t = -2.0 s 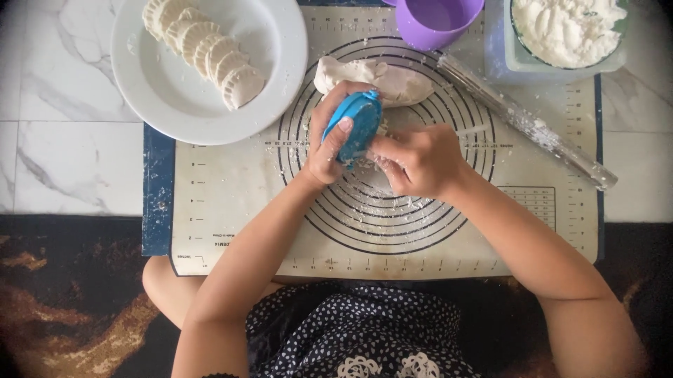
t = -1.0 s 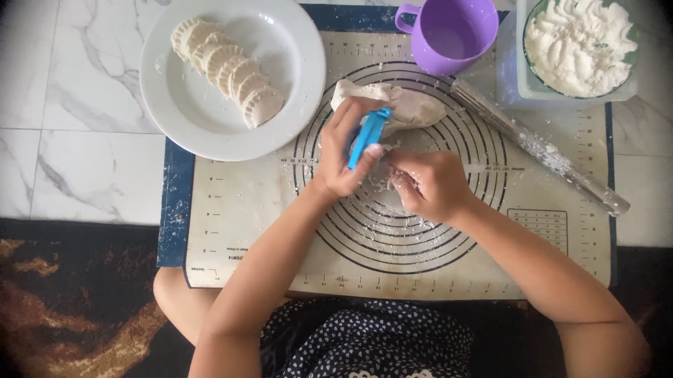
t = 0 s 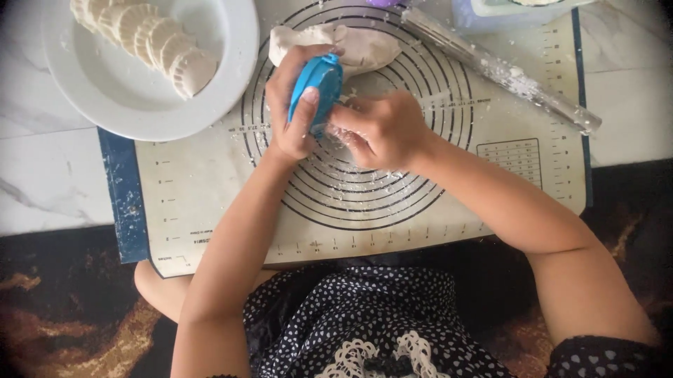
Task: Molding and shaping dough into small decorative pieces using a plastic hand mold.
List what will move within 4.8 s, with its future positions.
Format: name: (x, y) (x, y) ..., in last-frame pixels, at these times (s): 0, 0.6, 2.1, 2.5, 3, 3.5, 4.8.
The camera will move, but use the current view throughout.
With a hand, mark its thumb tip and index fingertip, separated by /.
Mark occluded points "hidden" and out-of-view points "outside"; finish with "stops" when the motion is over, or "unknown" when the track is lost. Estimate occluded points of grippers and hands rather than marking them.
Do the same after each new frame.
blue plastic dumpling mold: (317, 90) (317, 88) (311, 98) (309, 96) (312, 99) (309, 99) (244, 53)
left hand: (321, 102)/(335, 51) (322, 96)/(332, 47) (301, 102)/(338, 64) (295, 101)/(335, 61) (292, 96)/(336, 61) (291, 100)/(331, 59) (202, 41)/(217, 22)
right hand: (340, 118)/(328, 120) (345, 117)/(328, 109) (341, 124)/(335, 131) (348, 116)/(336, 119) (350, 119)/(338, 124) (343, 117)/(341, 125) (396, 52)/(407, 18)

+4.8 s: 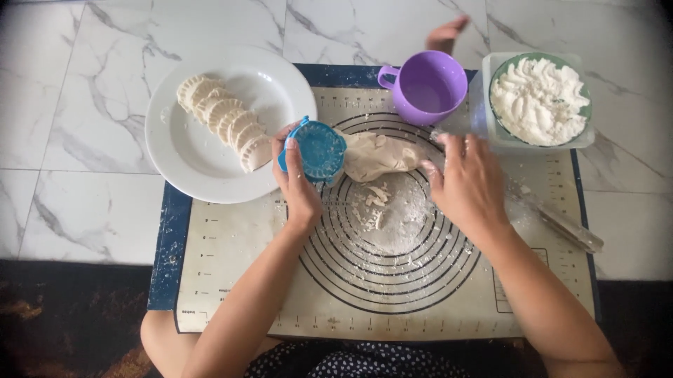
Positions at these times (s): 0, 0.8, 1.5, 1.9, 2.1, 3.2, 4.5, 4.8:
blue plastic dumpling mold: (316, 150) (342, 144) (335, 138) (335, 139) (336, 139) stops
small piece of white dough: hidden hidden hidden (412, 155) (431, 150) (459, 154) (395, 190) (376, 197)
left hand: (289, 140)/(300, 125) (334, 145)/(323, 119) (338, 143)/(309, 116) (336, 143)/(311, 119) (339, 145)/(320, 116) (344, 149)/(332, 129) (352, 155)/(337, 132) (365, 180)/(360, 157)
right hand: (431, 161)/(442, 139) (414, 169)/(405, 146) (411, 168)/(408, 148) (417, 159)/(409, 145) (442, 150)/(432, 133) (463, 136)/(443, 142) (411, 196)/(398, 180) (383, 221)/(373, 191)

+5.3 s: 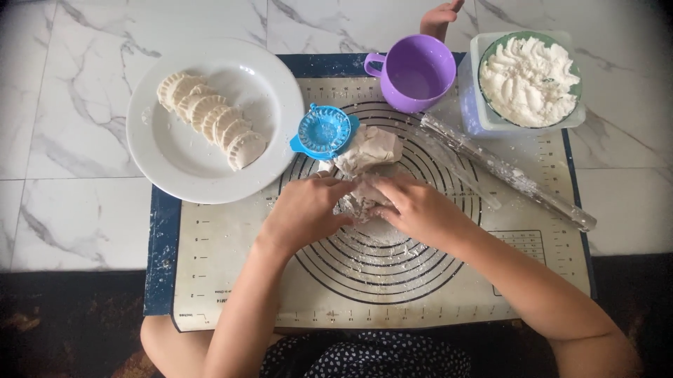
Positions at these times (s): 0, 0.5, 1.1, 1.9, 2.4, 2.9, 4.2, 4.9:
small piece of white dough: (357, 200) (358, 192) (364, 187) (372, 216) (368, 212) (363, 206) (363, 193) (363, 200)
left hand: (354, 226)/(354, 188) (356, 205)/(353, 194) (357, 190)/(354, 188) (356, 217)/(353, 204) (358, 228)/(358, 202) (364, 223)/(355, 200) (352, 197)/(348, 194) (364, 216)/(353, 186)
right hand: (381, 205)/(368, 184) (374, 203)/(361, 193) (382, 190)/(363, 180) (394, 220)/(371, 200) (381, 222)/(367, 199) (380, 214)/(366, 197) (382, 200)/(366, 188) (379, 214)/(364, 186)

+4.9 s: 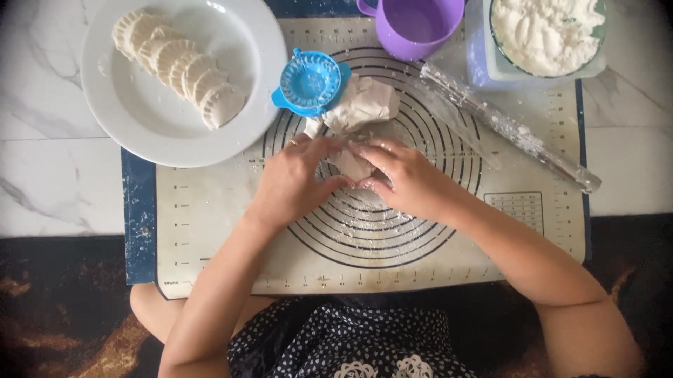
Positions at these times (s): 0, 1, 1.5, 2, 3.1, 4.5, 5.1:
small piece of white dough: (351, 164) (353, 156) (349, 179) (355, 177) (334, 134) (337, 131) (351, 168)
left hand: (352, 181)/(340, 149) (342, 160)/(339, 159) (352, 191)/(342, 171) (348, 181)/(342, 172) (316, 147)/(311, 145) (313, 144)/(309, 137) (343, 178)/(338, 163)
right hand: (368, 180)/(351, 149) (376, 158)/(350, 146) (384, 185)/(364, 169) (371, 182)/(361, 167) (380, 146)/(362, 146) (383, 146)/(375, 143) (376, 172)/(373, 169)

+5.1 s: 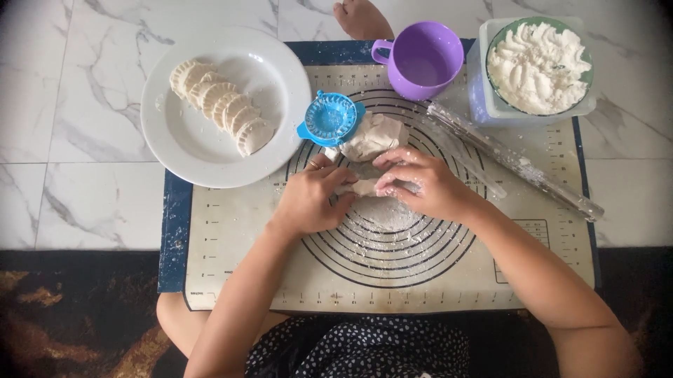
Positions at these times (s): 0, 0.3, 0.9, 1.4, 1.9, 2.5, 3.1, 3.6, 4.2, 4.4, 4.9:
left hand: (357, 196)/(353, 183) (358, 197)/(357, 179) (358, 190)/(359, 183) (358, 185)/(358, 178) (360, 187)/(358, 171) (362, 202)/(361, 161) (361, 187)/(355, 161) (362, 211)/(358, 184) (364, 197)/(355, 188) (359, 190)/(355, 186) (360, 194)/(355, 189)
right hand: (388, 191)/(385, 189) (385, 195)/(382, 187) (385, 189)/(377, 182) (384, 189)/(379, 179) (394, 198)/(377, 177) (380, 198)/(367, 179) (382, 180)/(363, 170) (394, 203)/(375, 191) (384, 197)/(371, 182) stops

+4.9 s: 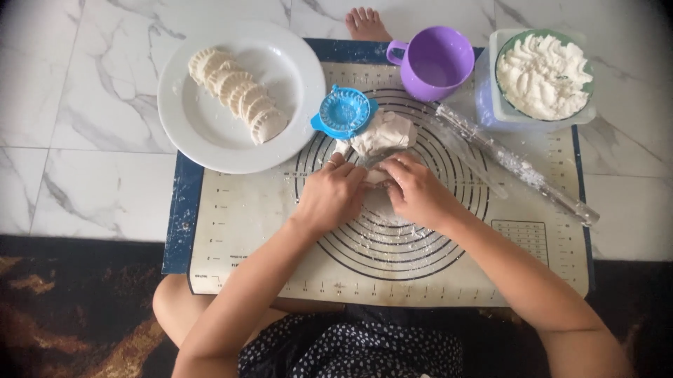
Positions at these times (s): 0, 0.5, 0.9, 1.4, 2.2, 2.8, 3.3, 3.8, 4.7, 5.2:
small piece of white dough: (375, 175) (397, 162) (384, 168) (380, 176) (379, 172) (373, 167) (375, 169) (377, 181) (382, 173) (378, 174)
left hand: (365, 182)/(361, 177) (371, 179)/(369, 163) (377, 182)/(370, 157) (368, 179)/(370, 178) (370, 185)/(371, 162) (362, 175)/(362, 168) (363, 175)/(364, 171) (372, 194)/(368, 173) (366, 175)/(369, 170) (386, 188)/(366, 171)
right hand: (394, 181)/(378, 166) (417, 162)/(399, 150) (397, 169)/(388, 156) (389, 178)/(387, 176) (388, 182)/(380, 156) (394, 175)/(375, 155) (394, 174)/(379, 160) (405, 190)/(390, 175) (395, 177)/(387, 171) (400, 180)/(386, 167)

